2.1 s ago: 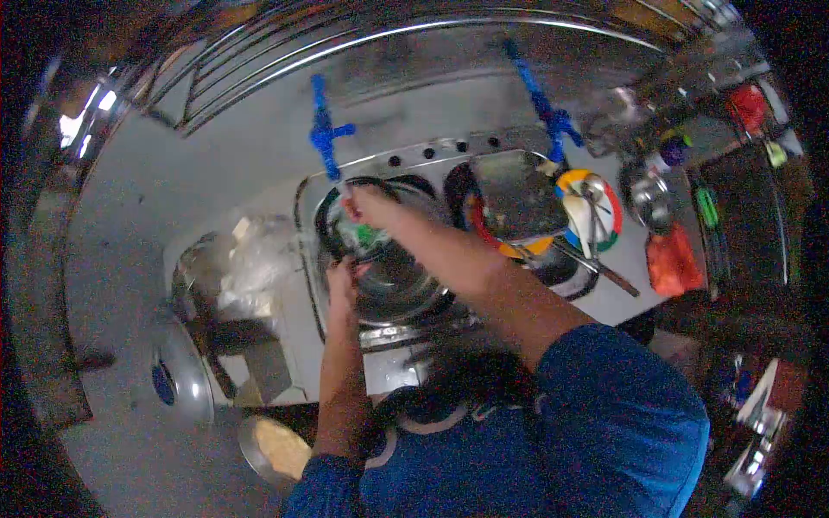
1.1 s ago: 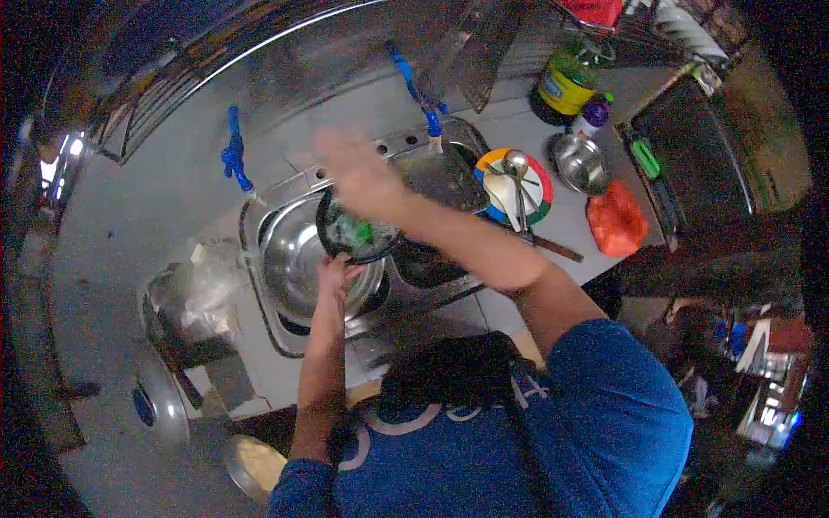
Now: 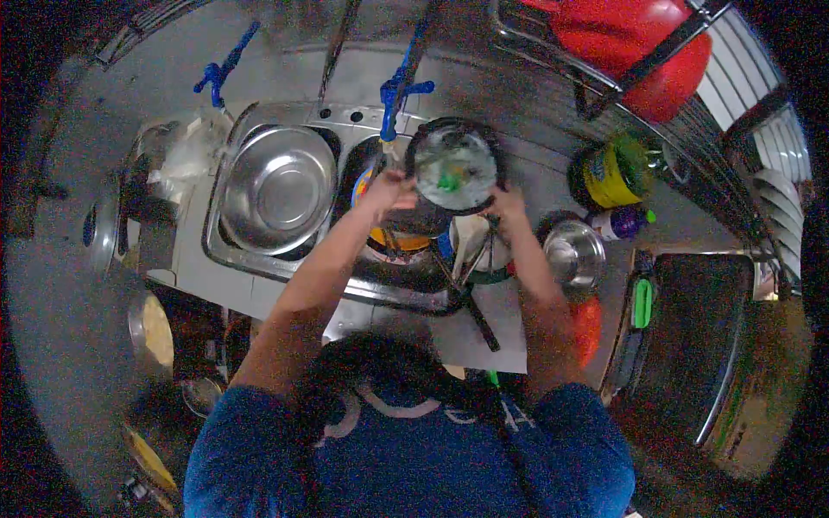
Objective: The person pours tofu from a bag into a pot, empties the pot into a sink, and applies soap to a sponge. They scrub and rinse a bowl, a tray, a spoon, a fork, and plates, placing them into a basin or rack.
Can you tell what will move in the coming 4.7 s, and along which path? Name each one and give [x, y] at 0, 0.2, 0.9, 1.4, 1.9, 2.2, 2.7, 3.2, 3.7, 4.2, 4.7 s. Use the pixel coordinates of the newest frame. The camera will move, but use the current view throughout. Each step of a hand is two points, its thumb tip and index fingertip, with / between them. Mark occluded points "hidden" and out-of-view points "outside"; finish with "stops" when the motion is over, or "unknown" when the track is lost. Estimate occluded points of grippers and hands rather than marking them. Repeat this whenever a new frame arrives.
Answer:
black round bowl: [455, 166] [499, 160] [528, 164] stops
yellow-green sponge: [456, 176] [456, 176] [456, 176] [534, 155] [527, 159] [529, 164] [534, 165] [407, 174] [410, 171] [532, 268] [638, 429]
white plastic rice paddle: [468, 242] [468, 242] [468, 242] [468, 242] [468, 242] [464, 227] [452, 227] [409, 192] [405, 196] [516, 313] [602, 417]
left hand: [410, 181]/[406, 176] [391, 147]/[398, 147] [383, 175]/[389, 172] [425, 260]/[428, 255] [458, 245]/[457, 237] [464, 249]/[461, 239] [450, 243]/[452, 250] [414, 209]/[416, 221] [403, 200]/[404, 210] [509, 285]/[502, 286] [587, 426]/[575, 419]
right hand: [488, 186]/[498, 182] [530, 183]/[531, 182] [551, 174]/[562, 172] [526, 167]/[540, 157] [510, 173]/[524, 153] [522, 173]/[524, 166] [518, 170]/[514, 162] [410, 180]/[406, 171] [401, 191]/[399, 175] [529, 266]/[536, 258] [640, 393]/[623, 386]

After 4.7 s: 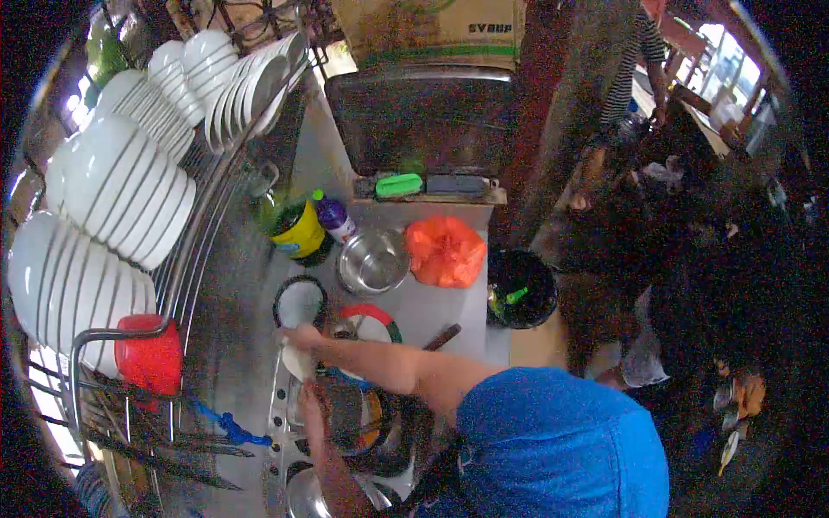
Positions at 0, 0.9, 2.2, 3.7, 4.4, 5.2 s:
yellow-green sponge: [288, 337] hidden hidden hidden hidden [317, 482]
white plastic rice paddle: [301, 366] [245, 393] [268, 409] [307, 461] [300, 452] [299, 479]
left hand: [305, 383]/[316, 385] [268, 423]/[286, 423] [271, 404]/[278, 403] [324, 465]/[327, 460] [318, 454]/[323, 451] [297, 480]/[300, 469]
right hand: [272, 336]/[284, 345] [246, 396]/[248, 395] [298, 416]/[305, 409] [291, 461]/[295, 457] [301, 469]/[295, 460] [304, 478]/[311, 486]

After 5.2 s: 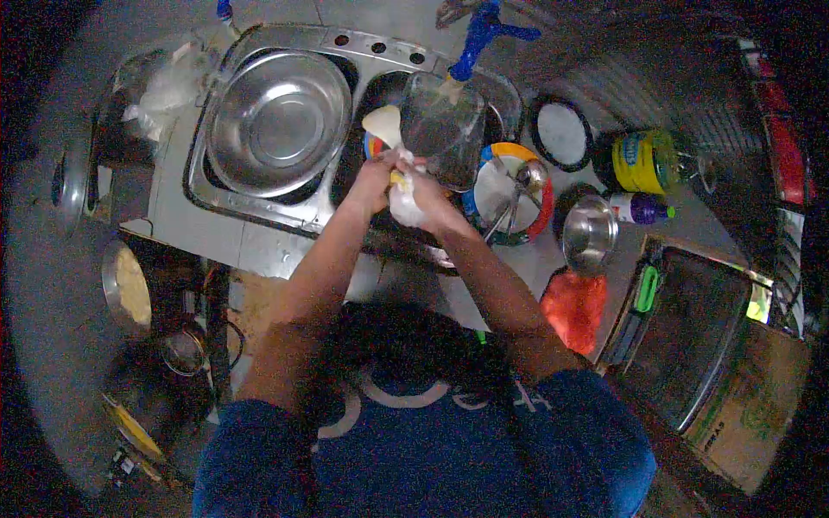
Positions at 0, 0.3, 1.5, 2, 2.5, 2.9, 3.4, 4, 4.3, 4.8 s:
yellow-green sponge: [402, 185] [506, 181] [461, 128] [476, 118] [439, 135] [480, 152] [515, 211] [472, 126] [439, 113] [441, 130]
white plastic rice paddle: [387, 137] [313, 137] [267, 118] stops
metal spoon: [516, 194] [513, 181] [436, 151] [441, 140] [432, 152] [373, 131] [311, 153] [298, 129] stops
metal fork: [521, 184] [521, 184] [521, 184] [521, 184] [521, 184] [520, 192] [518, 199] [461, 121] [434, 124] [437, 151]
left hand: [398, 145]/[415, 151] [325, 143]/[331, 143] [444, 127]/[445, 132] [438, 147]/[437, 157] [444, 158]/[442, 167] [365, 151]/[374, 157] [321, 163]/[318, 162] [449, 108]/[451, 111] [426, 133]/[426, 139] [457, 151]/[457, 156]
right hand: [404, 160]/[389, 168] [480, 180]/[489, 181] [466, 126]/[460, 122] [492, 108]/[476, 104] [433, 129]/[434, 126] [468, 153]/[474, 151] [509, 205]/[517, 201] [467, 126]/[474, 125] [430, 107]/[435, 113] [445, 132]/[450, 123]

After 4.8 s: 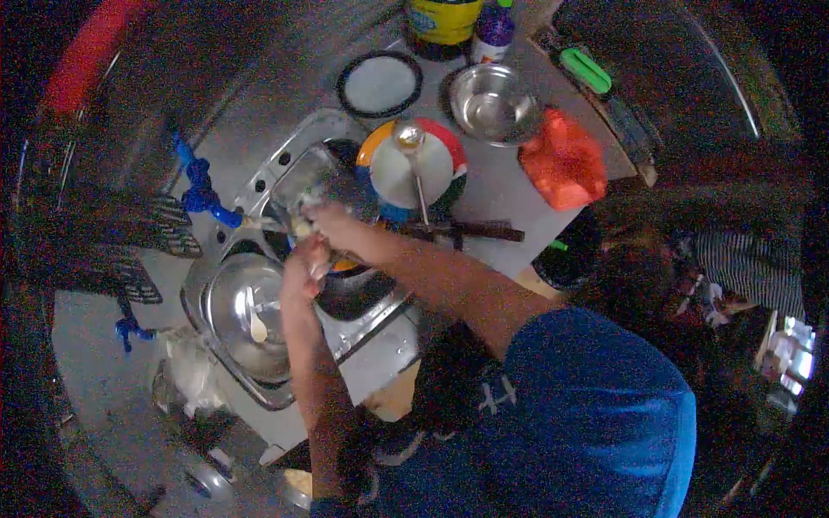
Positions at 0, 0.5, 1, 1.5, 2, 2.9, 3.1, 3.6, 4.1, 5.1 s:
yellow-green sponge: [304, 224] [312, 235] [417, 178] [384, 202] [386, 92] [292, 210] [281, 237] [268, 249] [301, 203] [341, 185]
metal fork: [312, 246] [322, 257] [291, 310] [277, 323] [277, 323] [277, 323] [277, 323] [277, 323] [277, 323] hidden
long-handled metal ladle: [413, 154] [413, 154] [411, 150] [354, 172] [281, 209] [305, 231] [299, 250] [292, 254] [304, 229] [324, 190]
left hand: [313, 235]/[318, 237] [324, 259]/[324, 260] [300, 316]/[301, 314] [364, 200]/[370, 200] [286, 218]/[289, 223] [305, 270]/[311, 267] [298, 288]/[305, 288] [290, 283]/[303, 290] [296, 265]/[306, 263] [323, 207]/[330, 205]
right hand: [308, 221]/[303, 213] [304, 215]/[298, 224] [400, 183]/[408, 155] [380, 216]/[380, 200] [386, 90]/[387, 84] [294, 216]/[285, 205] [280, 255]/[275, 243] [264, 258]/[260, 255] [286, 184]/[287, 195] [347, 175]/[345, 168]

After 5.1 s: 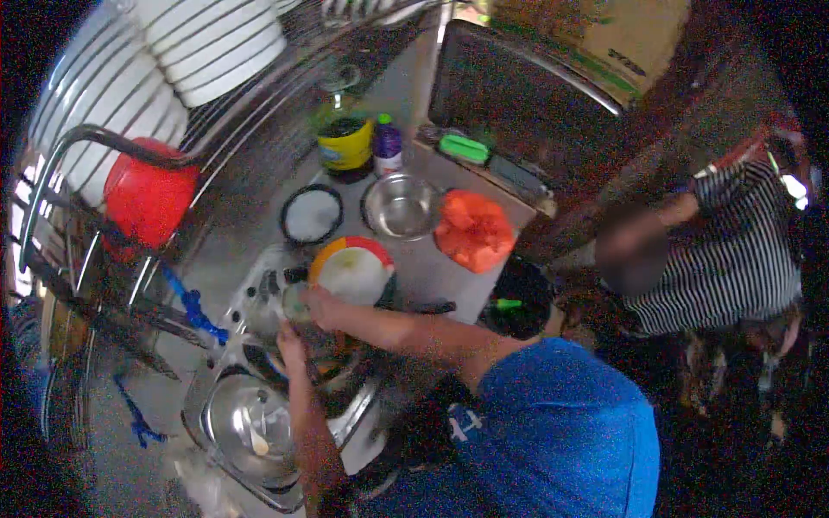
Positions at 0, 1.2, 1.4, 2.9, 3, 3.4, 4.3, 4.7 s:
yellow-green sponge: [297, 303] [323, 215] [306, 232] hidden hidden [312, 349] [322, 227] [309, 241]
long-handled metal ladle: [288, 311] [318, 270] [310, 287] [273, 361] [286, 369] [273, 410] [258, 430] [258, 430]
rectangular metal tray: [301, 330] [301, 330] [301, 330] [301, 330] [301, 330] [301, 330] [292, 329] [285, 336]
left hand: [287, 321]/[293, 320] [314, 278]/[324, 293] [311, 286]/[320, 288] [281, 359]/[294, 358] [286, 372]/[294, 366] [296, 412]/[297, 413] [307, 359]/[317, 355] [289, 361]/[291, 358]
right hand: [299, 294]/[296, 290] [313, 221]/[320, 202] [297, 255]/[296, 238] [302, 372]/[294, 365] [298, 381]/[295, 380] [309, 350]/[316, 342] [315, 225]/[318, 217] [311, 239]/[312, 234]

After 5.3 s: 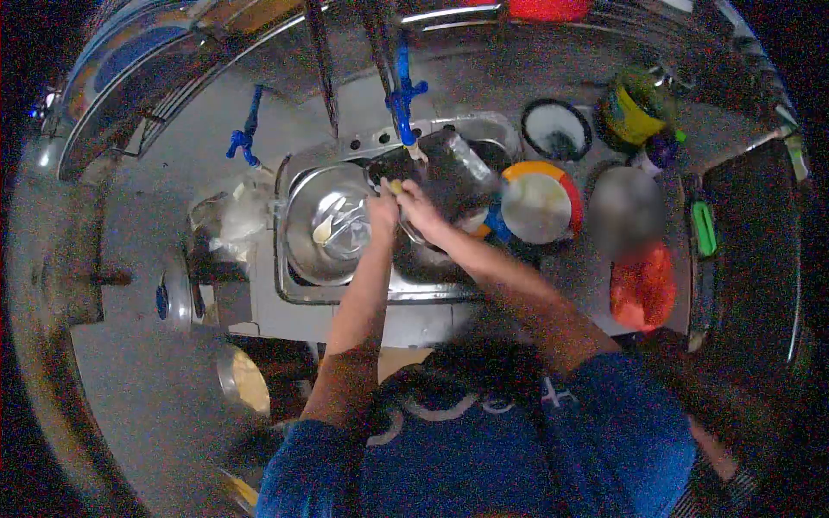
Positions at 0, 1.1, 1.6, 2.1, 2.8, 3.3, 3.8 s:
yellow-green sponge: [396, 189] [412, 196] [468, 201] [441, 221] hidden hidden hidden
rectangular metal tray: [434, 179] [456, 172] [430, 164] [406, 184] [431, 195] [436, 195] [421, 192]
left hand: [388, 181]/[376, 191] [388, 188]/[393, 190] [378, 179]/[387, 177] [392, 202]/[401, 200] [398, 229]/[398, 234] [402, 221]/[402, 225] [388, 213]/[394, 213]
right hand: [392, 197]/[395, 193] [421, 214]/[420, 209] [454, 209]/[450, 203] [436, 243]/[437, 237] [437, 252]/[435, 245] [433, 246]/[432, 240] [411, 248]/[414, 241]

